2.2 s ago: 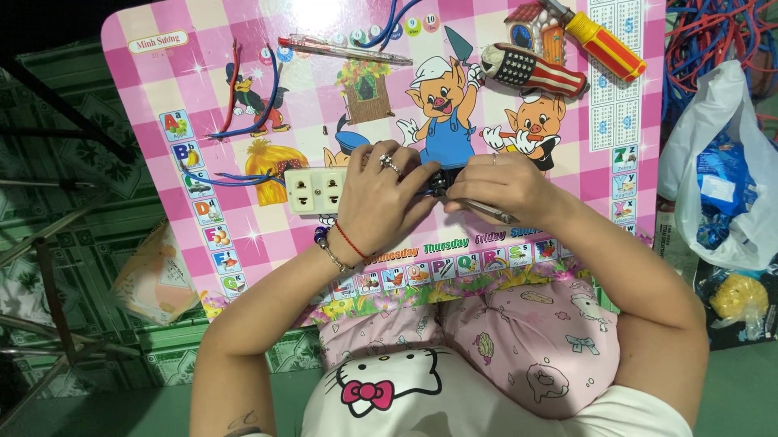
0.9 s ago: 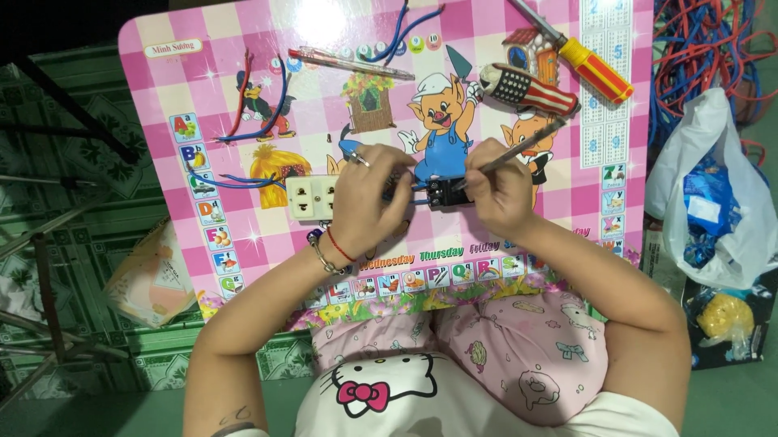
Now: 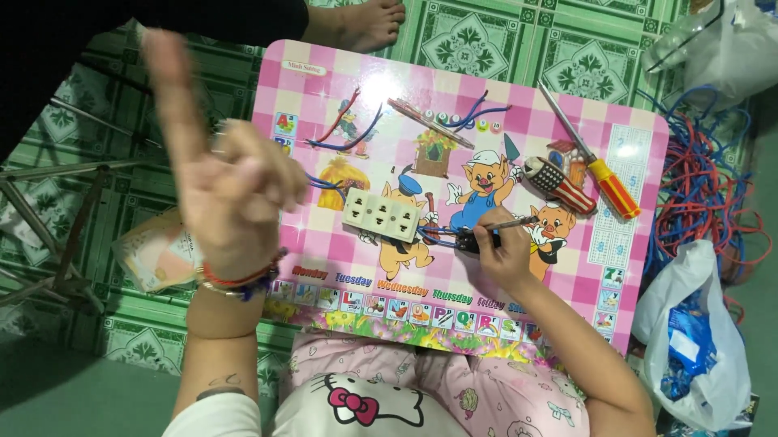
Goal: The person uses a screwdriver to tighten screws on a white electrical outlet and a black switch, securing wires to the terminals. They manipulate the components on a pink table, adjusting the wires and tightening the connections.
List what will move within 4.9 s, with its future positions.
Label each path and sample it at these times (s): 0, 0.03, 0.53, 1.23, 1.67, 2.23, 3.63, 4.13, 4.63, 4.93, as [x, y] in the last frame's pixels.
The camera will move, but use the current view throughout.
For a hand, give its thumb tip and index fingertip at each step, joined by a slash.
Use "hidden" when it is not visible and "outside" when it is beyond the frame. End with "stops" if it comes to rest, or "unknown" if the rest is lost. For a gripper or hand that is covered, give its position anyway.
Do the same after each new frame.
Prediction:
thin metal screwdriver: [501, 225] [502, 225] [494, 221] [497, 233] hidden hidden [497, 232] [491, 232] [485, 231] [485, 227]
left hand: [278, 167]/[183, 69] [306, 177]/[234, 92] [467, 237]/[491, 211] [498, 240]/[509, 225] [490, 239]/[502, 234] [492, 246]/[500, 228] [496, 246]/[516, 235] [501, 241]/[513, 233] [499, 244]/[510, 229] [493, 236]/[503, 220]
right hand: [475, 226]/[477, 230] [476, 227]/[476, 231] [469, 226]/[470, 226] [462, 229]/[461, 230] [466, 236]/[475, 236] [478, 237]/[471, 237] [472, 243]/[473, 230] [471, 240]/[474, 238] [470, 246]/[470, 235] [464, 238]/[468, 242]

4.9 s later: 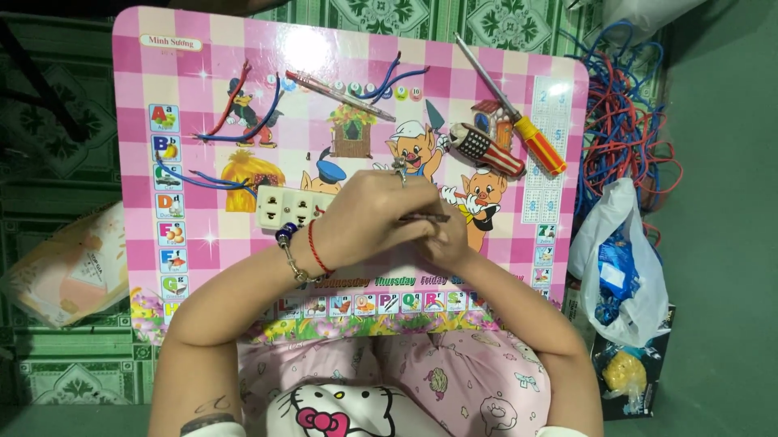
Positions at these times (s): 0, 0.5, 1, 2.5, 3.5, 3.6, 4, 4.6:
thin metal screwdriver: [423, 217] hidden hidden [372, 224] [421, 211] stops
black switch with blue wires: hidden hidden hidden [412, 207] [421, 218] stops
left hand: [433, 226]/[442, 208] [424, 226]/[435, 205] [429, 221]/[440, 192] [391, 222]/[378, 216] [400, 220]/[418, 208] [404, 219]/[417, 208] [407, 217]/[405, 207] [409, 219]/[406, 211]
right hand: [405, 220]/[409, 223] [400, 230]/[406, 216] [402, 214]/[402, 212] [395, 214]/[397, 179] [394, 209]/[395, 207] [393, 209]/[393, 205] [388, 211]/[395, 203] [391, 207]/[401, 203]

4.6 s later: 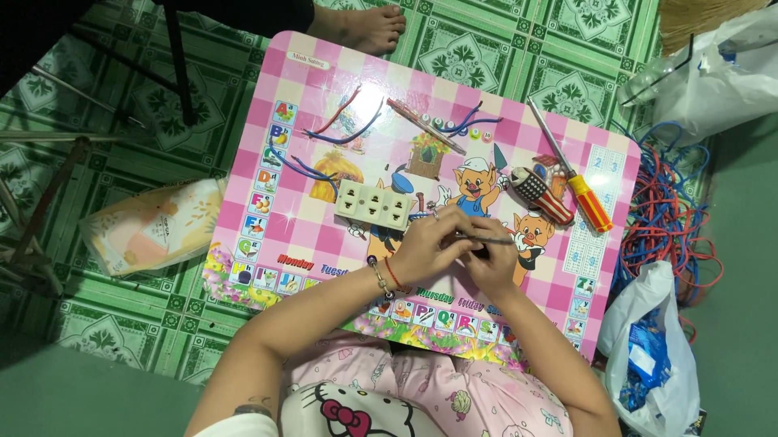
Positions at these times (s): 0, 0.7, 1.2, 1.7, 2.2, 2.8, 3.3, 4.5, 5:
thin metal screwdriver: [486, 239] [488, 247] [490, 249] [491, 248] [493, 239] [473, 234] [500, 240] [368, 148] [445, 178]
white electrical outlet: [373, 205] [373, 205] [373, 205] [373, 205] [373, 205] [373, 205] [373, 205] [398, 213] [458, 219]
black switch with blue wires: [479, 251] [479, 254] hidden hidden hidden hidden [483, 251] [557, 249] [557, 249]
left hand: [473, 243]/[473, 235] [476, 250]/[481, 240] [474, 250]/[478, 239] [475, 248]/[476, 239] [475, 246]/[480, 235] [471, 241]/[472, 234] [476, 241]/[488, 232] [391, 171]/[397, 148] [456, 198]/[461, 186]
right hand: [454, 233]/[463, 231] [460, 238]/[465, 237] [461, 239]/[466, 238] [457, 240]/[462, 235] [462, 234]/[464, 237] [458, 235]/[462, 240] [460, 237]/[464, 233] [398, 233]/[401, 197] [479, 271]/[489, 203]

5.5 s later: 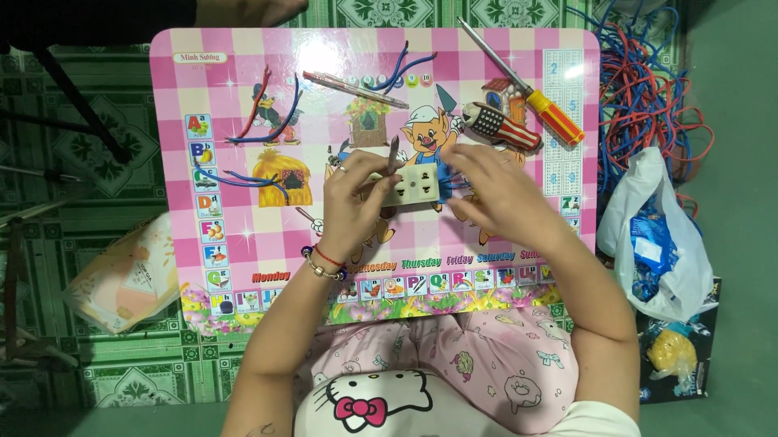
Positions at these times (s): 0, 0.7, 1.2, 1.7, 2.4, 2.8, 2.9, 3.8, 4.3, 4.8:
thin metal screwdriver: [393, 158] [387, 176] [392, 177] [396, 183] [414, 166] [405, 161] [406, 163] [453, 185] [452, 175] [448, 178]
white electrical outlet: [401, 187] [381, 190] [380, 191] [382, 189] [383, 191] [383, 194] [383, 194] [407, 195] [405, 197] [410, 204]
left hand: [397, 173]/[400, 164] [398, 176]/[380, 176] [404, 179]/[390, 174] [399, 180]/[396, 175] [396, 174]/[399, 167] [378, 169]/[373, 171] [382, 172]/[378, 174] [301, 128]/[309, 112] [338, 143]/[335, 142] [375, 134]/[375, 119]
right hand: [450, 200]/[440, 151] [392, 194]/[377, 153] [382, 187]/[390, 182] [386, 186]/[387, 180] [393, 185]/[396, 191] [390, 183]/[389, 178] [394, 180]/[396, 178] [418, 196]/[419, 190] stops

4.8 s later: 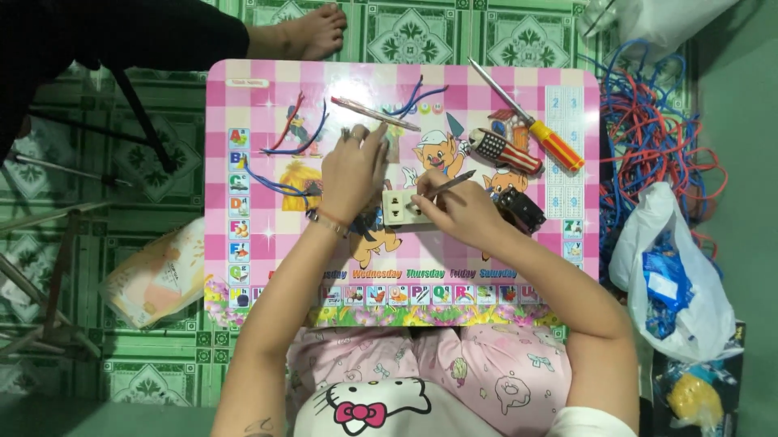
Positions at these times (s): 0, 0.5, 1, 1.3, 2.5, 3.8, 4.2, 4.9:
thin metal screwdriver: [447, 185] [449, 201] [443, 200] [441, 209] [479, 205] [485, 200] [477, 200] [469, 206]
left hand: [385, 145]/[386, 132] [397, 200]/[409, 184] [407, 232]/[408, 195] [404, 238]/[401, 201] [407, 223]/[401, 208] [390, 181]/[388, 179] [388, 166]/[389, 164] [421, 231]/[431, 198]
right hand: [419, 198]/[422, 192] [419, 203]/[421, 198] [416, 205]/[416, 203] [413, 212]/[417, 208] [439, 207]/[440, 205] [444, 204]/[447, 202] [445, 206]/[448, 206] [438, 207]/[444, 210]

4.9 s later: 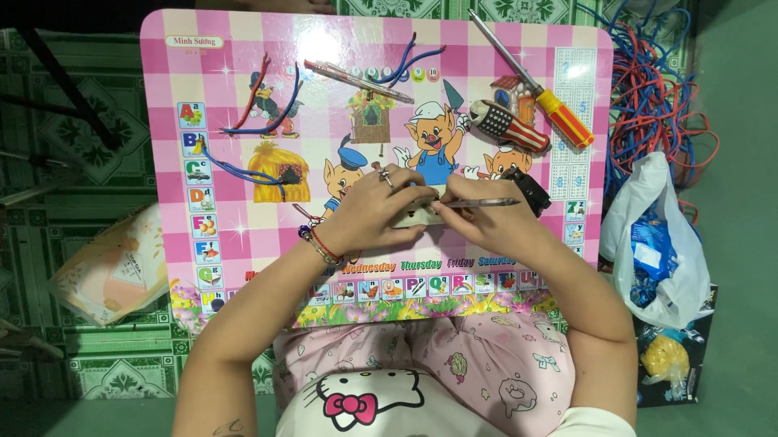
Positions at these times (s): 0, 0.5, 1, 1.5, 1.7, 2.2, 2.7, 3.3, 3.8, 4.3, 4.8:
thin metal screwdriver: [478, 203] [469, 202] [479, 190] [467, 208] [479, 207] [469, 201] [472, 203] [474, 206] [477, 208] [486, 214] [495, 215]
left hand: [421, 227]/[432, 191] [423, 226]/[428, 193] [358, 181]/[363, 147] [426, 231]/[434, 187] [424, 230]/[433, 188] [424, 231]/[434, 189] [423, 230]/[433, 190] [423, 229]/[433, 189] [428, 229]/[435, 191] [429, 218]/[432, 201] [428, 208]/[426, 203]
right hand: [443, 204]/[449, 207] [436, 207]/[436, 203] [441, 204]/[450, 196] [452, 201]/[447, 186] [457, 207]/[448, 192] [446, 210]/[454, 202] [447, 203]/[459, 200] [454, 208]/[459, 196] [455, 208]/[461, 202] [460, 210]/[464, 203] [469, 209]/[472, 204]

